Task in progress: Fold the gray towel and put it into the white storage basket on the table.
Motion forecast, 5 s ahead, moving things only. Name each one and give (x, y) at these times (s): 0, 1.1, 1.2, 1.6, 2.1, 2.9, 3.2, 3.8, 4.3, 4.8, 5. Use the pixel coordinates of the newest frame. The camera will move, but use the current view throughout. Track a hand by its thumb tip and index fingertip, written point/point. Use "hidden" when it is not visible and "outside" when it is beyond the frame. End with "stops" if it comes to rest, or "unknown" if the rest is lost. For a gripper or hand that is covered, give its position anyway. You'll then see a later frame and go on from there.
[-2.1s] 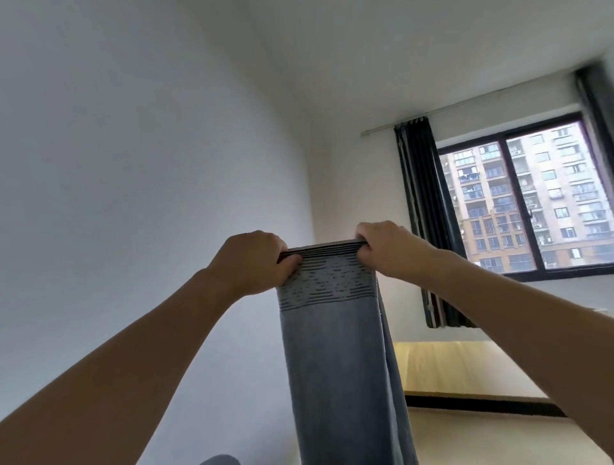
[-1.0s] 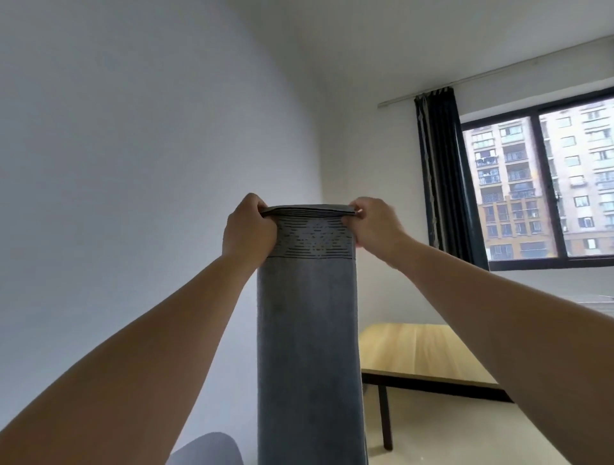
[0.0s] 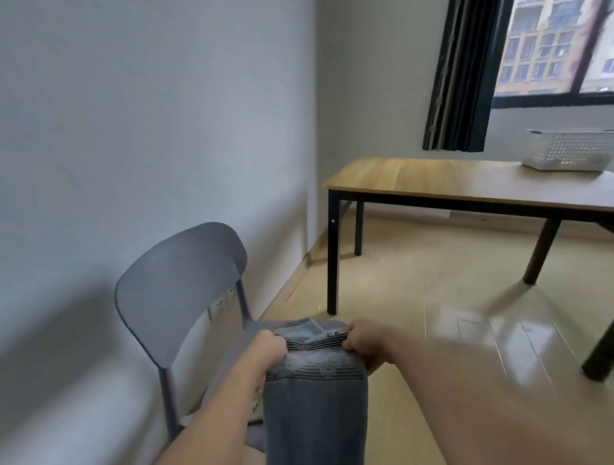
gray striped towel: (316, 398) (308, 372) (309, 372) (312, 373) (298, 318) (312, 250) (307, 255) (307, 253) (285, 257) (317, 266) (288, 271)
left hand: (278, 344)/(281, 338) (292, 326)/(294, 322) (292, 327)/(298, 325) (294, 329)/(306, 325) (295, 272)/(299, 271) (290, 162)/(291, 151) (305, 156)/(286, 156) (286, 138)/(269, 156) (282, 142)/(263, 159) (254, 185)/(261, 177) (254, 183)/(255, 178)
right hand: (352, 347)/(346, 351) (322, 311)/(324, 310) (335, 322)/(339, 328) (332, 322)/(334, 323) (327, 264)/(320, 268) (324, 142)/(324, 149) (335, 129)/(335, 150) (341, 131)/(334, 127) (307, 178)/(315, 157) (327, 165)/(312, 152) (333, 178)/(333, 186)

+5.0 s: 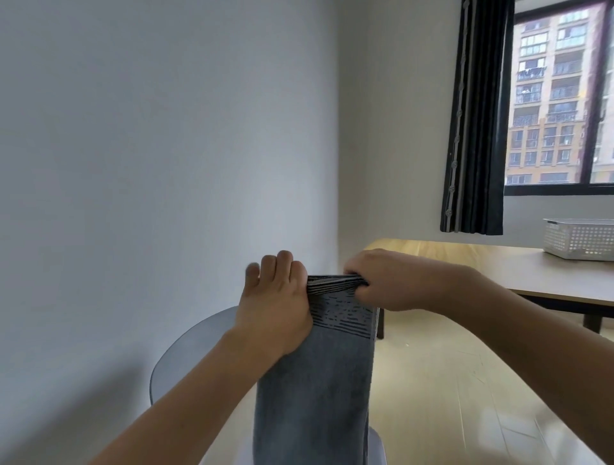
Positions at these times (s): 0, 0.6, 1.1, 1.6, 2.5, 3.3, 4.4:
gray striped towel: (317, 374) (328, 398) (327, 407) (318, 420) outside (327, 433) outside
left hand: (291, 291)/(290, 282) (304, 312)/(294, 314) (273, 326)/(295, 332) (272, 419)/(280, 422) (300, 458)/(294, 463) (297, 419)/(303, 416) (307, 461)/outside
right hand: (357, 286)/(357, 294) (368, 305)/(366, 314) (352, 307)/(363, 316) (358, 389)/(354, 398) (349, 457)/(358, 455) (345, 415)/(348, 405) outside

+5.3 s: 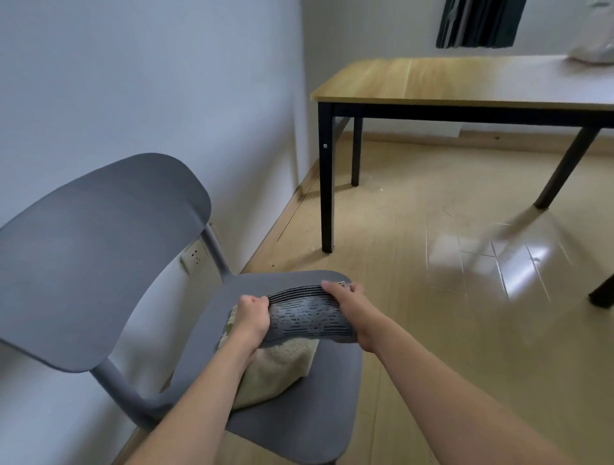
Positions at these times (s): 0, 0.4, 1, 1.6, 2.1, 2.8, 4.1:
gray striped towel: (307, 314) (327, 278) outside outside outside outside outside
left hand: (262, 296)/(267, 306) (296, 255)/(299, 266) outside outside outside outside outside
right hand: (319, 283)/(332, 292) (342, 249)/(344, 259) outside outside outside outside outside/(608, 36)

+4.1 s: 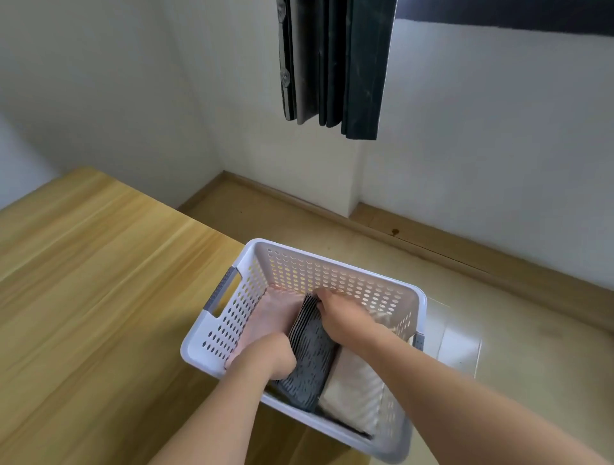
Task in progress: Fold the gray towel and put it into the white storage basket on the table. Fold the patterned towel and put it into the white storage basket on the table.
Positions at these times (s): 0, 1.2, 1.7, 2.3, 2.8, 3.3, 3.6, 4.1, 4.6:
gray striped towel: (309, 355) (322, 311) (322, 311) (322, 311) hidden hidden hidden hidden hidden

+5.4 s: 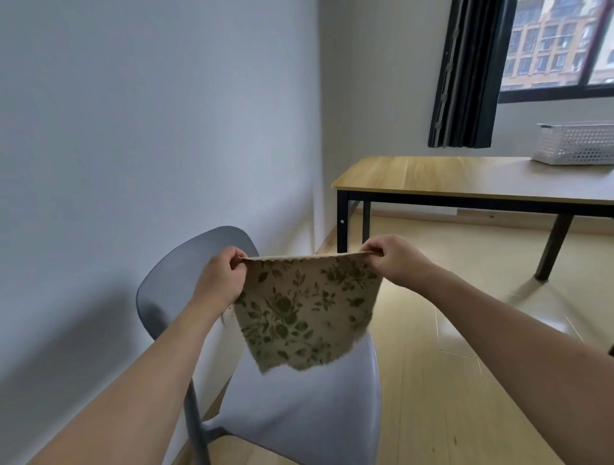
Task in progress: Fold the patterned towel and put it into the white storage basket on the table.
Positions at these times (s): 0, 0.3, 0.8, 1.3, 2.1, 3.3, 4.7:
beige towel with green floral pattern: (305, 309) (315, 334) (315, 416) (319, 409) (316, 376) (317, 381) (336, 374)
left hand: (242, 259)/(249, 262) (246, 329)/(254, 342) (266, 384)/(261, 393) (267, 368)/(267, 369) (265, 390)/(267, 388) (272, 373)/(275, 383) (320, 338)/(317, 347)
right hand: (361, 255)/(355, 261) (375, 322)/(372, 327) (367, 385)/(370, 394) (361, 366)/(366, 367) (301, 396)/(297, 390) (321, 400)/(326, 416) (364, 364)/(366, 371)

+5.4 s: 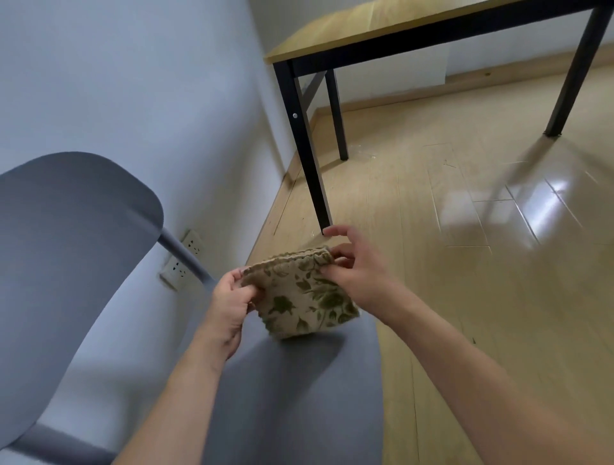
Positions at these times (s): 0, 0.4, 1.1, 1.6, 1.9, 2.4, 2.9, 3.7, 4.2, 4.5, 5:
beige towel with green floral pattern: (300, 294) (298, 340) (296, 336) (298, 330) (301, 329) (297, 329) (314, 337) (316, 152) outside outside outside
left hand: (260, 293)/(264, 277) (257, 384)/(284, 358) (247, 327)/(256, 348) (260, 323)/(259, 341) (260, 321)/(255, 331) (244, 319)/(252, 342) (277, 312)/(278, 333) (281, 127)/(277, 136) outside outside outside
right hand: (321, 268)/(320, 238) (348, 351)/(333, 348) (328, 298)/(335, 302) (334, 300)/(335, 298) (330, 300)/(340, 301) (335, 296)/(331, 301) (332, 286)/(332, 308) (350, 125)/(349, 144) outside outside outside

